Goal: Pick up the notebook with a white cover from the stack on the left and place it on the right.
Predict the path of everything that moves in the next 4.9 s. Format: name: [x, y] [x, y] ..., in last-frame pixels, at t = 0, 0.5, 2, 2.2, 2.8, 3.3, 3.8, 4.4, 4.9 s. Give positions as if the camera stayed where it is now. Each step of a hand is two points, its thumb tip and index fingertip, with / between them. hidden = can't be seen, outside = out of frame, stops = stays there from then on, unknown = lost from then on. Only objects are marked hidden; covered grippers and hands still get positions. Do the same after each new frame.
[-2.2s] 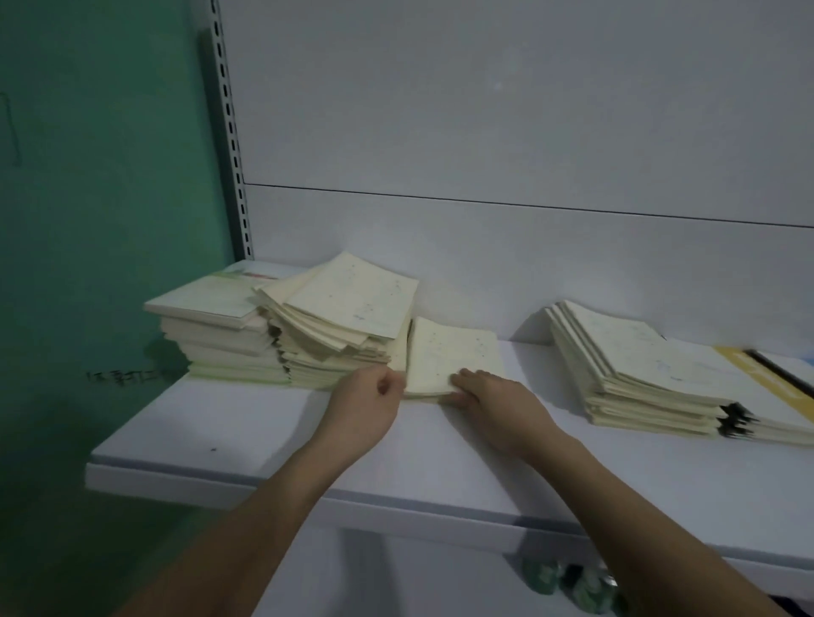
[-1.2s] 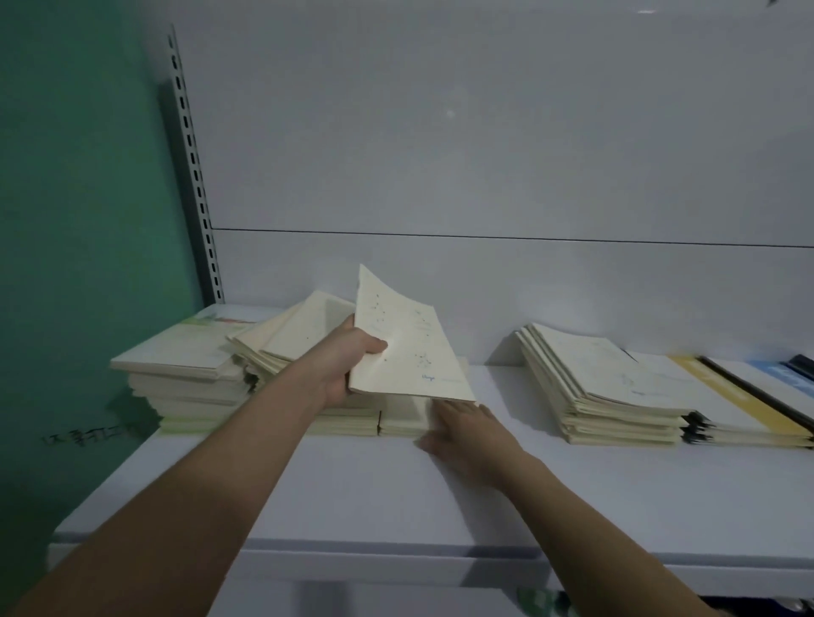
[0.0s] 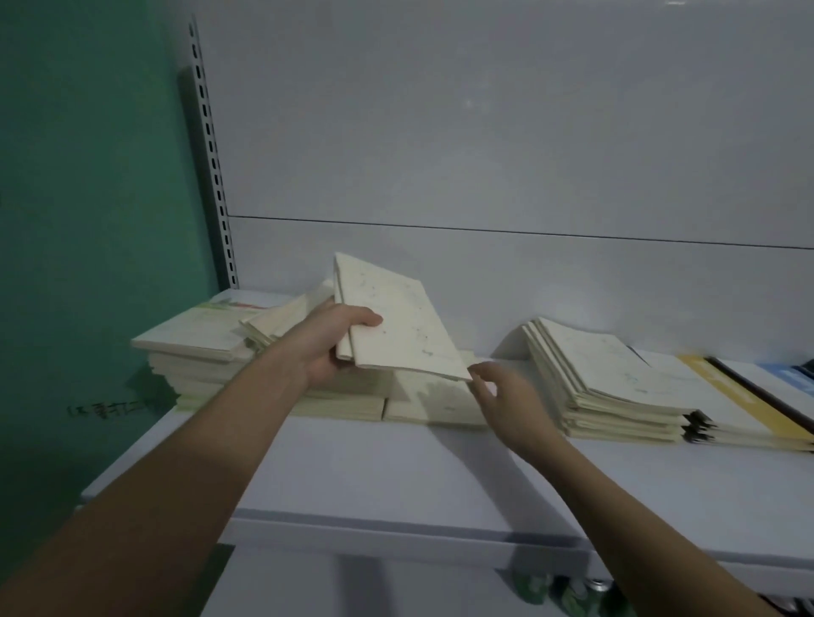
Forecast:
bunch of cream floral notebooks: [394, 322] [357, 330] [579, 330] [590, 334] [603, 358] [603, 358] [603, 358] hidden hidden
white floral notebook: hidden hidden [442, 378] [442, 378] [442, 378] [442, 378] [439, 418] [530, 332] [588, 351]
left hand: [378, 325]/[377, 307] [335, 330]/[344, 319] [577, 330]/[543, 310] [592, 333]/[585, 313] [516, 358]/[506, 342] [386, 437]/[387, 422] [407, 398]/[426, 408] [476, 359]/[491, 371] [523, 421]/[515, 404]
right hand: [469, 372]/[466, 370] [464, 393]/[462, 405] [637, 337]/[631, 329] [648, 339]/[645, 341] [622, 321]/[599, 323] [417, 416]/[429, 412] [450, 431]/[446, 437] [593, 355]/[589, 327] [643, 364]/[654, 353]

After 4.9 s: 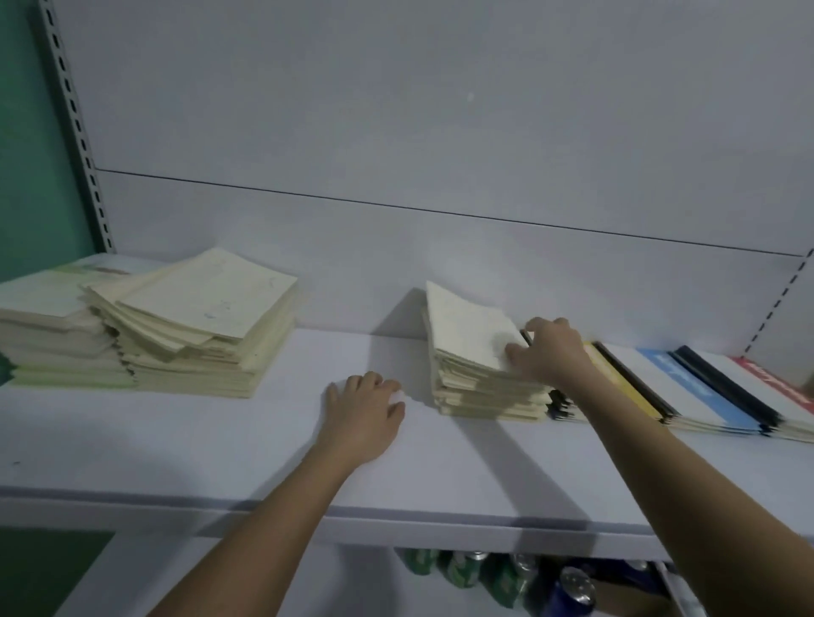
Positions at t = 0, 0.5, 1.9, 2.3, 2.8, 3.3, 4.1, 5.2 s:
bunch of cream patterned notebooks: [212, 291] [212, 291] [197, 280] [175, 272] [34, 281] [38, 279] [22, 273] [238, 299]
left hand: [398, 398]/[397, 381] [394, 395]/[385, 373] [112, 260]/[131, 263] [129, 278]/[152, 257] outside outside/[21, 271] outside [186, 278]/[199, 273]
right hand: [515, 344]/[530, 334] [496, 317]/[485, 308] [175, 304]/[161, 301] [129, 293]/[147, 277] [157, 341]/[175, 329] [9, 300]/outside [130, 292]/[153, 286] [246, 342]/[253, 319]

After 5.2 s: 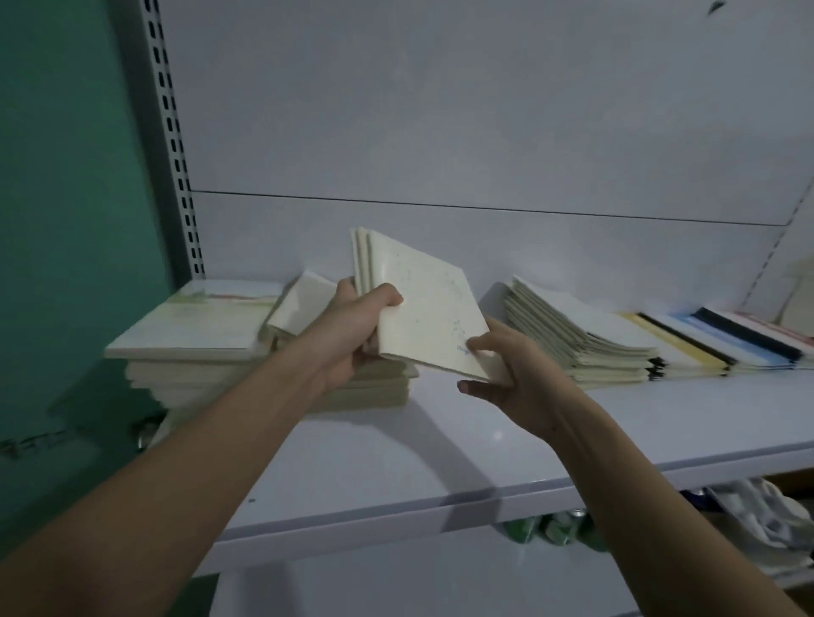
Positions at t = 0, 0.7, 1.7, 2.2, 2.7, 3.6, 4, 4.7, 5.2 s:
bunch of cream patterned notebooks: [426, 308] [487, 359] [497, 355] [489, 355] stops
bunch of plain cream notebooks: [305, 303] [305, 303] [305, 303] [305, 303] [305, 303] [305, 303] [305, 303] [305, 303] [334, 301]
left hand: [397, 293]/[387, 287] [482, 371]/[456, 349] [492, 393]/[463, 353] [489, 394]/[459, 353] [471, 385]/[457, 354] [625, 340]/[574, 295] [611, 331]/[572, 300] [290, 306]/[276, 297] [249, 267]/[267, 294]
right hand: [466, 345]/[452, 325] [522, 371]/[537, 349] [502, 385]/[521, 358] [505, 377]/[509, 353] [519, 377]/[514, 363] [669, 322]/[656, 313] [654, 335]/[648, 331] [335, 342]/[352, 302] [341, 308]/[327, 283]

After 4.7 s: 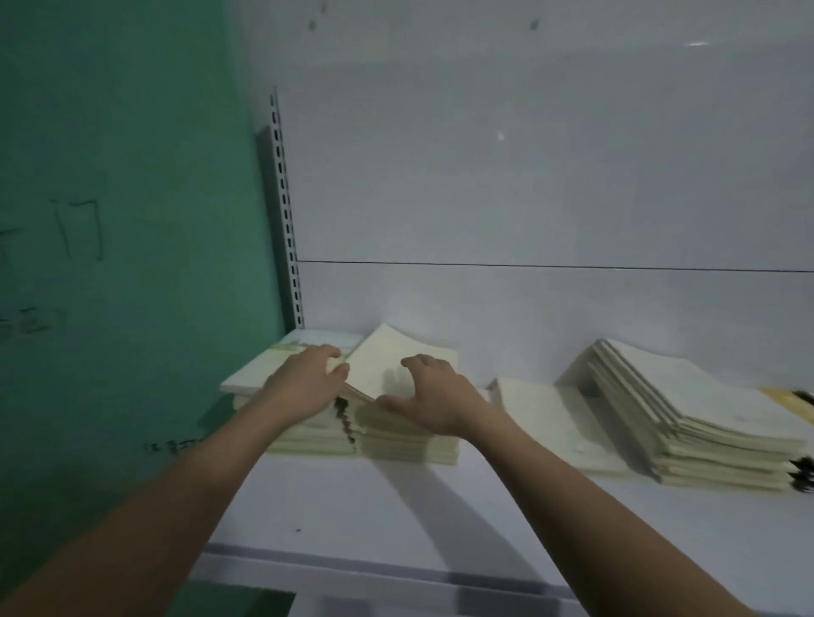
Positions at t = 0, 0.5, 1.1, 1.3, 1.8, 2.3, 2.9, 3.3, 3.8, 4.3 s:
bunch of plain cream notebooks: [392, 359] [383, 356] [304, 335] [311, 344] [308, 364] [301, 375] [264, 378] [283, 379] [315, 364] [521, 386]
left hand: [347, 362]/[341, 351] [315, 328]/[331, 350] [279, 329]/[288, 324] [287, 340]/[293, 331] [287, 347]/[298, 352] [291, 374]/[301, 367] [236, 371]/[239, 364] [257, 344]/[280, 356] [293, 364]/[302, 360] [502, 408]/[481, 377]
right hand: [378, 397]/[405, 360] [383, 368]/[378, 343] [361, 383]/[379, 361] [350, 416]/[378, 386] [413, 318]/[404, 318] [304, 385]/[300, 372] [366, 408]/[383, 401] [313, 366]/[309, 344] [345, 377]/[371, 358] [561, 408]/[562, 396]

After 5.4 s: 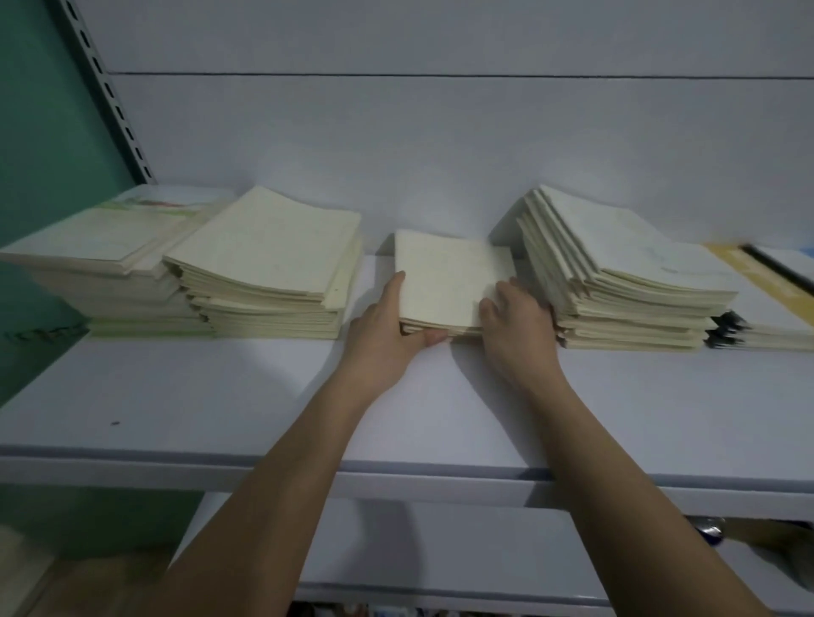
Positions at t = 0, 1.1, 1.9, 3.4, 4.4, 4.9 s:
bunch of plain cream notebooks: [270, 243] [270, 243] [270, 243] [157, 217] [136, 223] [346, 230]
left hand: [444, 330]/[402, 268] [442, 328]/[415, 272] [184, 216]/[184, 197] [41, 213]/[70, 174] [48, 207]/[53, 177] [293, 238]/[293, 213]
right hand: [489, 302]/[494, 313] [479, 303]/[512, 309] [253, 267]/[276, 234] [195, 305]/[228, 273] [80, 251]/[115, 212] [380, 271]/[421, 231]

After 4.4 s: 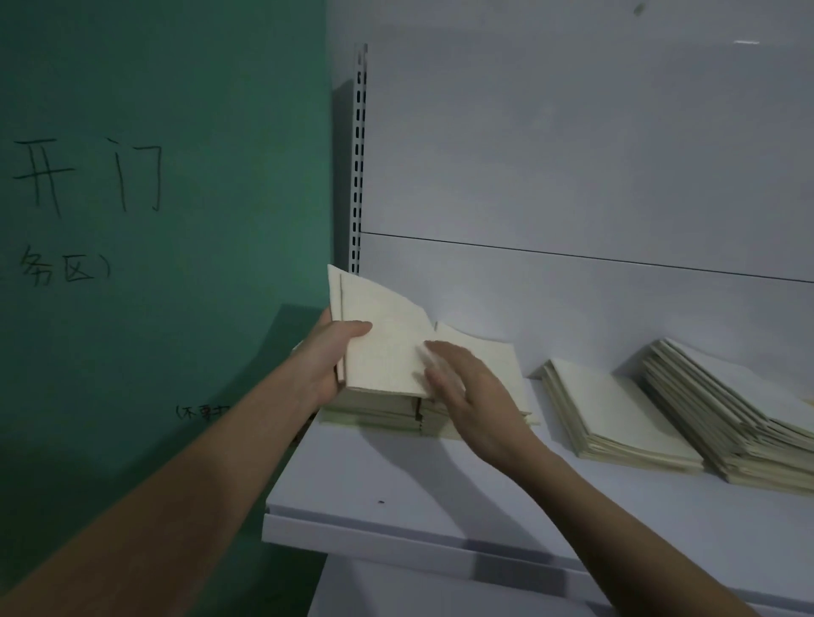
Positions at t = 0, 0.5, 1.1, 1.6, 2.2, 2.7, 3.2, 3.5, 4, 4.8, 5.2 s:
bunch of plain cream notebooks: [385, 337] [550, 361] [619, 403] stops
bunch of plain cream notebooks: hidden [463, 361] [463, 361] [463, 361] [463, 361] [463, 361] [464, 364] [435, 356] [363, 353] [403, 358] [372, 343]
left hand: [371, 327]/[364, 305] [538, 368]/[527, 348] [607, 410]/[593, 386] [606, 444]/[578, 392] [593, 409]/[589, 380] [409, 360]/[417, 352] [437, 346]/[440, 377] [439, 343]/[450, 350] [347, 348]/[354, 341] [395, 348]/[398, 341] [339, 329]/[344, 324]
right hand: [429, 365]/[426, 337] [610, 401]/[626, 372] [670, 437]/[660, 440] [660, 432]/[664, 412] [676, 417]/[667, 388] [447, 404]/[463, 360] [488, 368]/[472, 356] [444, 395]/[431, 367] [438, 402]/[457, 370] [413, 390]/[396, 371] [447, 420]/[456, 395]

